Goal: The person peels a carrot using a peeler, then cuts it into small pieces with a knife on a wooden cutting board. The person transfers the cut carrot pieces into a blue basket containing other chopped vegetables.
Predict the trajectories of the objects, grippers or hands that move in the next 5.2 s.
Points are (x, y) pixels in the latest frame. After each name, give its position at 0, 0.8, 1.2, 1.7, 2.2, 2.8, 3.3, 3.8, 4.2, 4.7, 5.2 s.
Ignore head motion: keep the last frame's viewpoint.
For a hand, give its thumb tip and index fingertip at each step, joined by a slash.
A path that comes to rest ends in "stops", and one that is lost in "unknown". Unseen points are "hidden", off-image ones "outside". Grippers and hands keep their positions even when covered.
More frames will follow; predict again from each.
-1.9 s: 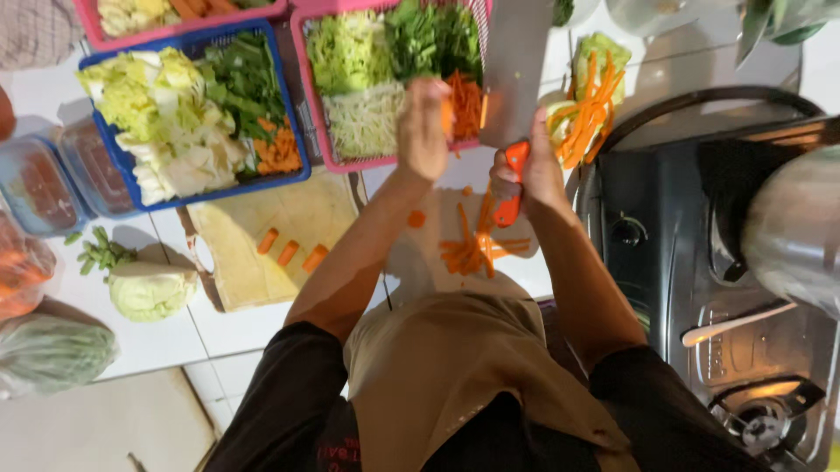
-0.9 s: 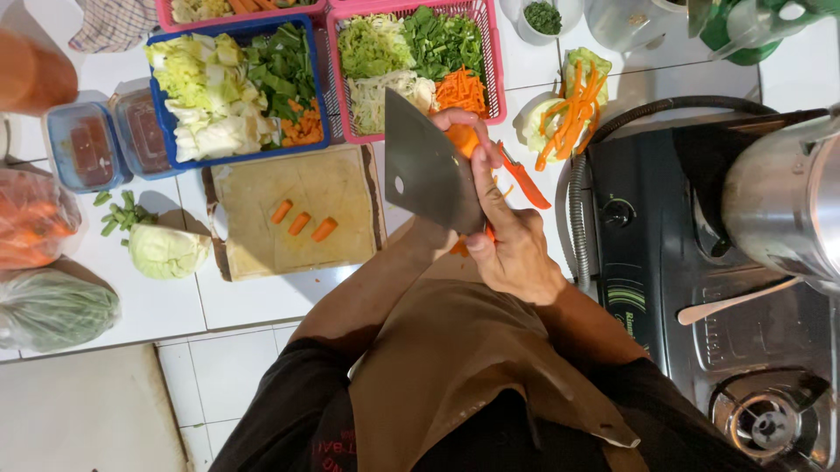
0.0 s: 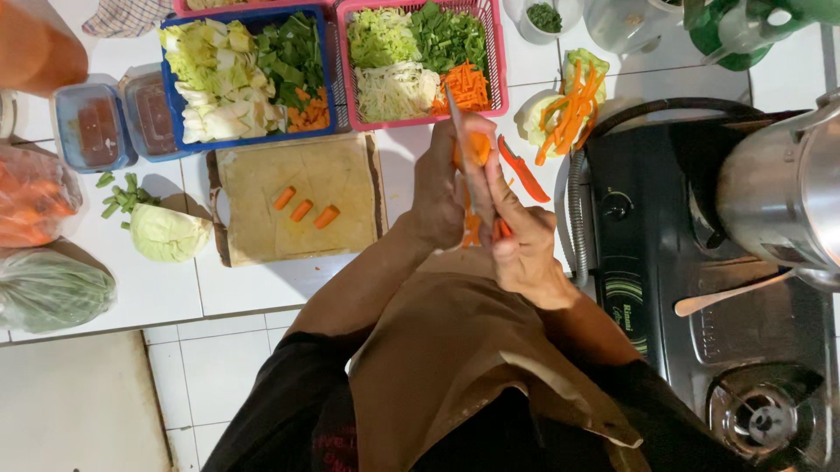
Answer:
cleaver with orange handle: (475, 177) (523, 131) (506, 112) (525, 92) (450, 144) (466, 190) (490, 199) (545, 168) (564, 127) (564, 120) (519, 96)
peeled carrot piece: (476, 148) (462, 151) (445, 125) (437, 130) (469, 115) (481, 139) (491, 153) (484, 153) (475, 162) (483, 162) (466, 100)
left hand: (469, 196)/(478, 131) (442, 120)/(477, 140) (437, 99)/(450, 102) (434, 112)/(447, 113) (484, 118)/(483, 94) (519, 248)/(467, 108) (534, 258)/(493, 132) (484, 162)/(488, 125) (446, 143)/(484, 139) (461, 136)/(492, 137) (459, 88)/(459, 87)
right hand: (501, 241)/(498, 158) (563, 170)/(523, 232) (540, 121)/(510, 172) (546, 118)/(521, 171) (480, 200)/(497, 127) (494, 230)/(505, 153) (517, 236)/(514, 161) (552, 248)/(505, 251) (605, 193)/(548, 257) (603, 177)/(550, 244) (555, 104)/(510, 153)

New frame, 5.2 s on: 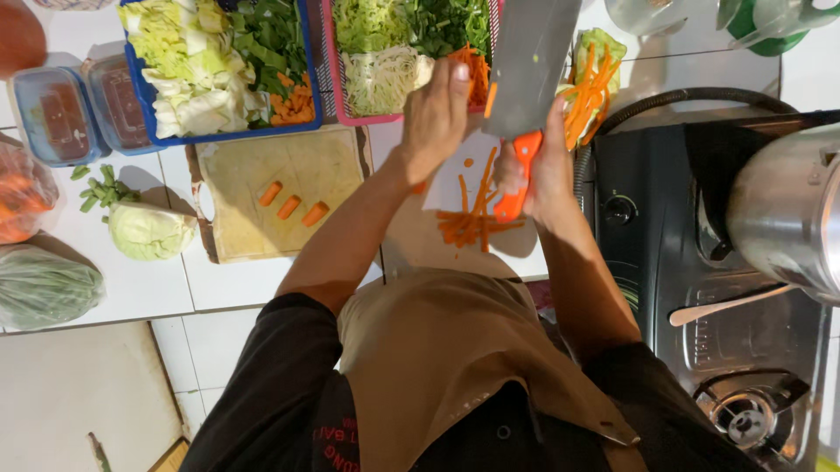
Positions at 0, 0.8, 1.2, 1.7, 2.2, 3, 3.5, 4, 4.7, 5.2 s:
cleaver with orange handle: (529, 85) (474, 139) (391, 225) (376, 231) (372, 232) (366, 214) stops
peeled carrot piece: (470, 85) (355, 222) (340, 224) (339, 228) (360, 211) stops
left hand: (462, 72)/(463, 69) (367, 222)/(343, 203) (337, 250)/(319, 229) (341, 242)/(329, 221) (355, 218)/(356, 205) (359, 217)/(355, 208) (360, 214)/(356, 204) (358, 218)/(355, 209) (353, 220)/(360, 211) (354, 217)/(353, 213)
right hand: (569, 97)/(515, 149) (483, 172)/(478, 187) (407, 255)/(417, 265) (397, 262)/(406, 258) (394, 261)/(406, 258) (387, 242)/(400, 240) (387, 253)/(401, 251) (385, 239)/(398, 234) (384, 245)/(400, 245) (386, 246)/(402, 246)

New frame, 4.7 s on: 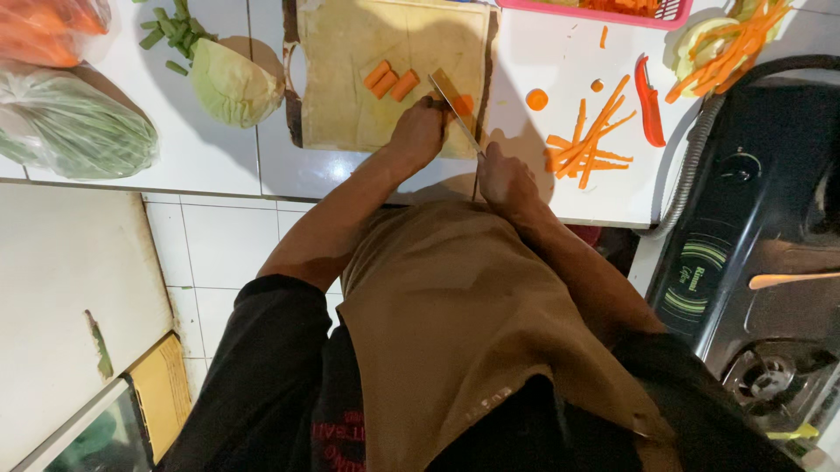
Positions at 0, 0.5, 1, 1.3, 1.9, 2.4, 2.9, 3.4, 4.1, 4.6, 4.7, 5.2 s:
cleaver with orange handle: (461, 117) (463, 119) (461, 114) (464, 114) (460, 118) (462, 125) (463, 131) (462, 125) (464, 132) (476, 133) (469, 129) (464, 132)
left hand: (443, 125)/(451, 115) (442, 122)/(440, 117) (447, 122)/(448, 116) (444, 121)/(440, 117) (444, 127)/(443, 121) (445, 125)/(444, 118) (441, 138)/(449, 126) (449, 136)/(446, 129) (450, 134)/(449, 129) (454, 131)/(447, 130) (453, 131)/(445, 134) (450, 131)/(450, 127)
right hand: (478, 158)/(490, 163) (482, 158)/(495, 163) (478, 154)/(490, 153) (485, 155)/(496, 153) (478, 156)/(488, 157) (478, 167)/(492, 165) (480, 173)/(494, 174) (481, 165)/(490, 162) (480, 177)/(493, 179) (490, 164)/(499, 163) (489, 169)/(498, 167) (479, 175)/(494, 179)

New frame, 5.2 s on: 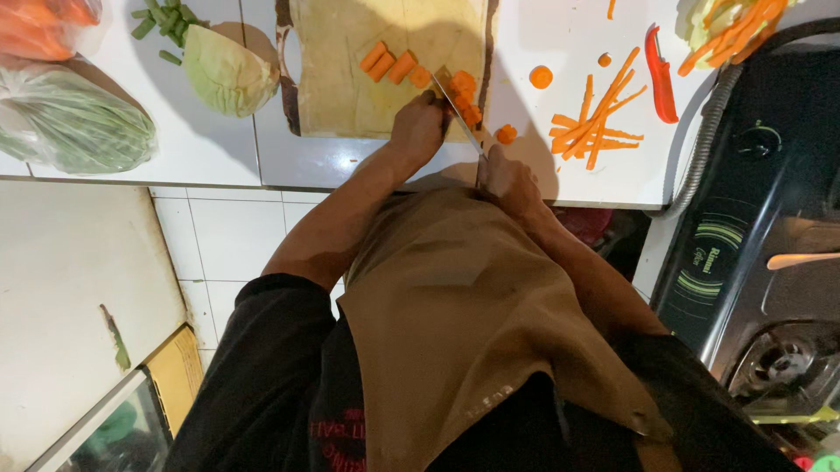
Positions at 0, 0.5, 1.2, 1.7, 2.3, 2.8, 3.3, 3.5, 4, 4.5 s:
cleaver with orange handle: (462, 115) (462, 118) (517, 127) (567, 140) (554, 136) (547, 135) (516, 131) (514, 125) (487, 115) (475, 3)
bunch of carrot slices: (465, 98) (465, 98) (465, 98) (465, 98) (465, 98) (465, 98) (465, 98) (465, 98) (468, 90) outside
left hand: (447, 116)/(448, 111) (445, 119)/(444, 115) (455, 128)/(443, 90) (509, 144)/(523, 123) (491, 159)/(508, 132) (484, 143)/(489, 131) (437, 116)/(438, 76) (446, 134)/(444, 85) (467, 119)/(457, 69) outside
right hand: (478, 159)/(494, 163) (480, 155)/(489, 156) (523, 165)/(533, 172) (565, 181)/(570, 189) (550, 176)/(561, 185) (548, 176)/(556, 180) (521, 163)/(520, 167) (517, 158)/(520, 164) (494, 144)/(496, 146) (478, 32)/(486, 16)

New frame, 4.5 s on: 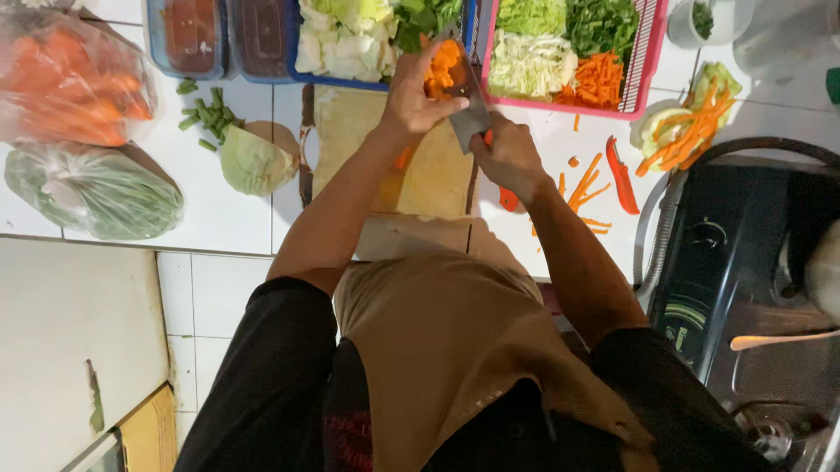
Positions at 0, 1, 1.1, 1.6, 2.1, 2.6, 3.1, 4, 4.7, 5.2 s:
cleaver with orange handle: (472, 115) (527, 134) (530, 139) (517, 168) (491, 272) (504, 171) (423, 217) (425, 242) (483, 215) (593, 189)
peeled carrot piece: (404, 156) hidden hidden (400, 143) (404, 139) (473, 152) (473, 191) (469, 215) (469, 202) (554, 206)
bunch of carrot slices: (444, 69) (421, 47) (421, 47) (421, 47) hidden hidden hidden hidden hidden hidden
left hand: (459, 105)/(435, 44) (427, 130)/(425, 123) (432, 120)/(432, 106) (404, 147)/(395, 132) (412, 144)/(406, 134) (465, 126)/(487, 120) (474, 236)/(489, 150) (465, 317)/(485, 176) (423, 265)/(482, 161) (549, 175)/(551, 177)
right hand: (475, 138)/(481, 124) (527, 175)/(532, 180) (528, 181)/(530, 184) (522, 203)/(516, 193) (541, 310)/(512, 300) (520, 240)/(506, 191) (445, 288)/(497, 211) (451, 313)/(496, 224) (494, 299)/(491, 214) (636, 269)/(562, 297)

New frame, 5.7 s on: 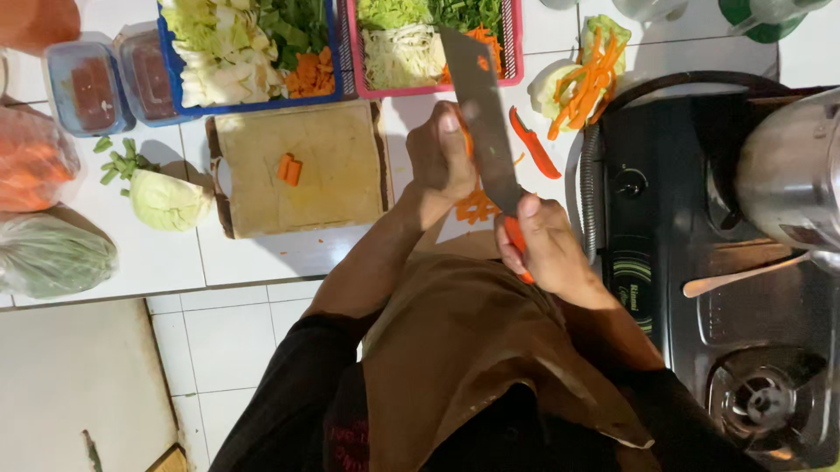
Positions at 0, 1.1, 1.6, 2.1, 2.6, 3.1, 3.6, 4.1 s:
cleaver with orange handle: (486, 138) (521, 75) (519, 53) (539, 60) (466, 106) (465, 121) (469, 130) (488, 113)
peeled carrot piece: (465, 135) (483, 104) (456, 67) (466, 96) (484, 90) (493, 87) (497, 93) (504, 85)
left hand: (444, 118)/(463, 128) (463, 67)/(502, 73) (440, 41)/(458, 65) (458, 70)/(466, 77) (476, 88)/(489, 74) (505, 146)/(497, 57) (533, 169)/(500, 71) (516, 136)/(508, 56)
right hand: (531, 207)/(509, 250) (565, 107)/(529, 170) (557, 61)/(530, 118) (565, 71)/(543, 127) (507, 159)/(511, 105) (499, 178)/(517, 97) (502, 164)/(515, 108) (513, 173)/(524, 102)

